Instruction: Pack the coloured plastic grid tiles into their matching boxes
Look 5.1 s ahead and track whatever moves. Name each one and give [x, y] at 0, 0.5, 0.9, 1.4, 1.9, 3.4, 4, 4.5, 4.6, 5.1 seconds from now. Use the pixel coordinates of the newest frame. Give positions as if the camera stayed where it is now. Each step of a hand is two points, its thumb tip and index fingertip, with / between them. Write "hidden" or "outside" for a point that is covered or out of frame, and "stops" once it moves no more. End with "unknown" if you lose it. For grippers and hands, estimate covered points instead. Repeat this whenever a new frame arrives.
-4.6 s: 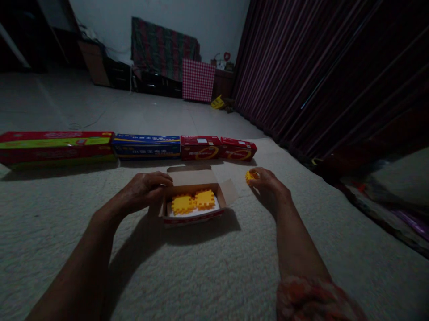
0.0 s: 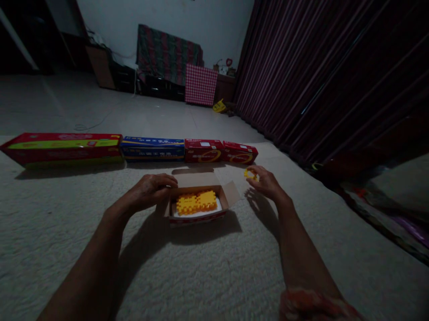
yellow plastic grid tile: [251, 175] [207, 192] [183, 202] [187, 202] stops
yellow plastic grid tile: hidden [250, 182] [250, 182] [250, 180] [251, 179] [201, 191] [206, 199] stops
left hand: [169, 189]/[178, 190] [166, 191]/[177, 191] [170, 190]/[178, 192] [169, 190]/[177, 191] [169, 189]/[178, 191] [167, 191]/[178, 191] [161, 182]/[172, 181] [158, 195]/[157, 189] [162, 195]/[162, 189] [175, 193]/[174, 173]
right hand: [246, 177]/[243, 168] [208, 198]/[200, 188] [191, 204]/[183, 196] [238, 183]/[233, 173] [251, 185]/[244, 174] [200, 201]/[197, 191] [221, 175]/[217, 170] [229, 189]/[227, 184] [227, 188]/[226, 182] [220, 195]/[216, 175]

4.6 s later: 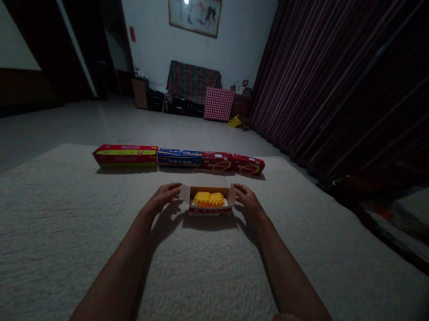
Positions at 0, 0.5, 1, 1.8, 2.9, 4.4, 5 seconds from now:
red and white cardboard box: [209, 200] [211, 199] [211, 198] [210, 201] [173, 229] stops
left hand: [186, 189]/[184, 187] [194, 190]/[193, 176] [193, 191]/[195, 181] [193, 200]/[196, 195] [149, 231]/[152, 227] [150, 233]/[158, 214] [151, 235]/[156, 222]
right hand: [233, 190]/[233, 186] [227, 195]/[225, 180] [226, 197]/[229, 179] [227, 201]/[226, 200] [196, 228]/[191, 227] [191, 230]/[192, 220] [193, 233]/[189, 224]

